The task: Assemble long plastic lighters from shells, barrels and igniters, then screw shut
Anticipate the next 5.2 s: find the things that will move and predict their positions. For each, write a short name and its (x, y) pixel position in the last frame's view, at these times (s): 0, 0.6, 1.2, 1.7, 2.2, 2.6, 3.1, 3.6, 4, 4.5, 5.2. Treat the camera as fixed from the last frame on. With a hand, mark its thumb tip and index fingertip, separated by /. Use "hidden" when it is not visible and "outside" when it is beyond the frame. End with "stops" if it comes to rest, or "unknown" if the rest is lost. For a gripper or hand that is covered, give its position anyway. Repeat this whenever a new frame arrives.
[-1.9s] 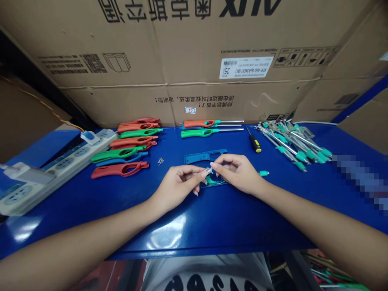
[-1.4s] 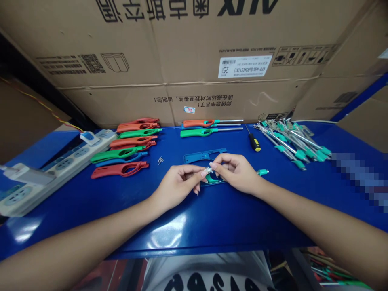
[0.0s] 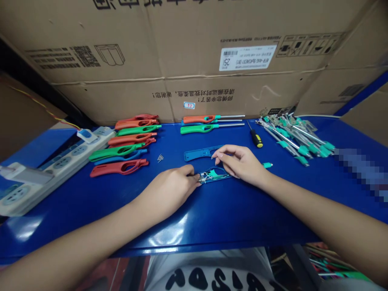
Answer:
blue lighter shell cover: (202, 153) (202, 153) (202, 153) (202, 153) (202, 153) (202, 153) (202, 153) (202, 153) (205, 153) (212, 155) (208, 171)
left hand: (198, 184)/(199, 183) (199, 181)/(201, 182) (200, 182)/(199, 182) (200, 182)/(201, 182) (201, 181)/(201, 175) (204, 185)/(215, 178) (203, 183)/(215, 179) (202, 184)/(213, 180) (202, 181)/(212, 178) (199, 168)/(208, 153) (198, 183)/(202, 169)
right hand: (215, 155)/(213, 160) (216, 183)/(203, 182) (216, 186)/(203, 184) (213, 181)/(209, 177) (225, 173)/(220, 171) (228, 177)/(223, 176) (224, 178)/(224, 176) (224, 174)/(223, 175) (227, 158)/(219, 157) (221, 154)/(223, 152) (217, 178)/(213, 166)

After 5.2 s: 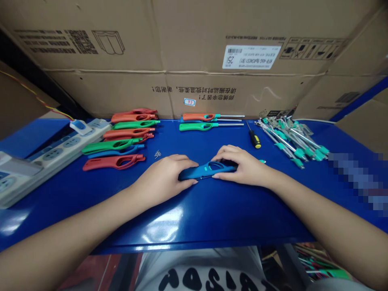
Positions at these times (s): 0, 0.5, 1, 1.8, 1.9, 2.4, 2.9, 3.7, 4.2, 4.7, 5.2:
blue lighter shell cover: (206, 170) (207, 170) (207, 170) (206, 159) (206, 159) (204, 153) (201, 169) (204, 173) (199, 148) (203, 155) (201, 156)
blue lighter body with metal barrel: (210, 176) (210, 176) (210, 174) (211, 162) (211, 162) (212, 156) (210, 171) (210, 175) (211, 145) (214, 154) (211, 156)
left hand: (195, 180)/(200, 167) (195, 180)/(198, 170) (192, 178)/(196, 169) (195, 167)/(195, 161) (196, 167)/(196, 160) (196, 155)/(190, 161) (202, 173)/(205, 167) (205, 179)/(207, 173) (192, 155)/(193, 149) (198, 161)/(200, 158) (200, 161)/(196, 166)
right hand: (214, 177)/(211, 165) (212, 178)/(209, 166) (214, 175)/(210, 163) (221, 162)/(223, 159) (222, 160)/(224, 158) (221, 161)/(218, 150) (220, 173)/(211, 168) (215, 175)/(208, 173) (238, 144)/(237, 130) (232, 147)/(230, 148) (225, 157)/(222, 151)

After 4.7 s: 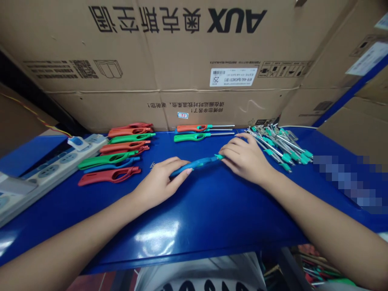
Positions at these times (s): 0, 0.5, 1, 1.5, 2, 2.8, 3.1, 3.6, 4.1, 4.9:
blue lighter shell cover: (196, 165) (193, 165) (194, 175) (194, 177) (197, 178) (207, 185) (210, 188) (206, 192) (208, 190) (208, 186)
blue lighter body with metal barrel: (206, 163) (202, 165) (203, 174) (204, 176) (205, 177) (217, 184) (220, 186) (211, 190) (214, 189) (219, 184)
black and yellow screwdriver: (242, 146) (242, 146) (242, 146) (242, 146) (242, 146) (225, 141) (217, 138) (163, 156) (164, 150) (180, 143)
small silver screw: hidden hidden hidden hidden hidden hidden hidden hidden (142, 168) (157, 152)
left hand: (191, 171)/(194, 168) (193, 171)/(190, 176) (191, 182)/(192, 179) (192, 185)/(194, 180) (193, 187)/(195, 176) (191, 194)/(198, 180) (191, 199)/(198, 187) (195, 205)/(199, 193) (198, 204)/(201, 193) (200, 199)/(205, 183)
right hand: (222, 156)/(221, 157) (217, 165)/(214, 160) (216, 174)/(213, 171) (216, 177)/(213, 175) (216, 178)/(215, 178) unknown

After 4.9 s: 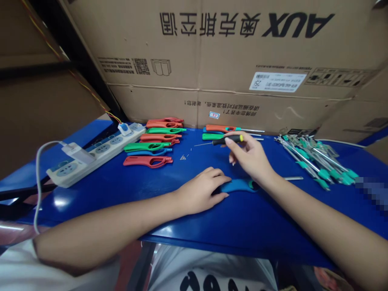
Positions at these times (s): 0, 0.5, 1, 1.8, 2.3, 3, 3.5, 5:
black and yellow screwdriver: (228, 140) (236, 139) (265, 144) (268, 149) (267, 162) (273, 147) (269, 149) (249, 152)
small silver screw: (195, 145) (200, 144) (221, 167) (222, 180) (232, 200) (228, 186) (232, 186) (229, 181)
left hand: (229, 196)/(233, 182) (234, 197)/(235, 177) (225, 177)/(224, 166) (225, 184)/(226, 185) (234, 208)/(233, 210) (230, 195)/(230, 186) (230, 194)/(232, 187) (227, 192)/(230, 185)
right hand: (226, 139)/(226, 138) (234, 134)/(233, 137) (267, 135)/(265, 141) (264, 141)/(263, 144) (238, 169)/(244, 149) (256, 151)/(269, 120) (249, 158)/(269, 122) (238, 163)/(237, 133)

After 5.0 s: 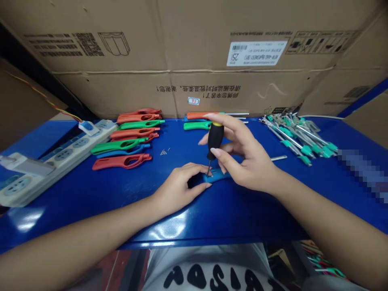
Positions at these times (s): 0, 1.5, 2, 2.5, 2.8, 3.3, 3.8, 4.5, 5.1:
blue lighter body with metal barrel: (226, 175) (228, 174) (231, 173) (232, 173) (232, 174) (230, 173) (226, 174) (234, 171) (236, 174)
black and yellow screwdriver: (215, 141) (215, 144) (217, 149) (227, 149) (223, 145) (218, 150) (216, 152) (220, 141) (228, 145)
small silver screw: (209, 174) (210, 174) (211, 175) (211, 175) (211, 175) (211, 175) (211, 176) (212, 175) (218, 174)
right hand: (214, 154)/(207, 118) (216, 148)/(199, 129) (215, 149)/(204, 133) (211, 151)/(208, 130) (209, 155)/(203, 129) (218, 151)/(202, 129) (221, 152)/(197, 132) (224, 138)/(204, 117) (212, 150)/(207, 130)

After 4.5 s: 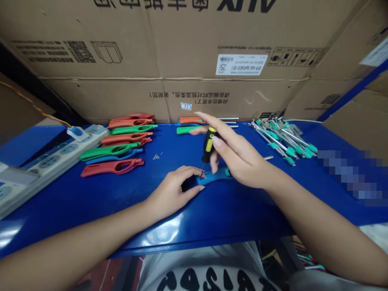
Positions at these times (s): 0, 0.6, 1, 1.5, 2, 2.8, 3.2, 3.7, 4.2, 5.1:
blue lighter shell cover: (213, 176) (214, 176) (211, 178) (207, 179) (210, 177) (213, 175) (213, 176) (213, 177) (208, 176) (194, 126)
blue lighter body with metal barrel: (225, 173) (226, 176) (217, 177) (211, 179) (217, 176) (224, 173) (222, 174) (221, 176) (221, 172) (202, 126)
black and yellow screwdriver: (209, 145) (216, 149) (211, 152) (204, 158) (201, 161) (205, 155) (210, 156) (209, 155) (238, 125) (258, 135)
left hand: (204, 187)/(206, 178) (204, 185)/(207, 177) (203, 186)/(205, 177) (203, 186)/(206, 176) (203, 186)/(206, 176) (204, 187)/(206, 175) (204, 186)/(207, 175) (204, 187)/(207, 175) (192, 187)/(198, 170) (185, 128)/(190, 125)
right hand: (212, 142)/(193, 123) (201, 153)/(197, 135) (198, 162)/(190, 138) (206, 157)/(188, 142) (206, 160)/(184, 147) (204, 152)/(193, 146) (210, 152)/(189, 134) (208, 157)/(191, 132) (228, 129)/(232, 121) (258, 141)/(260, 140)

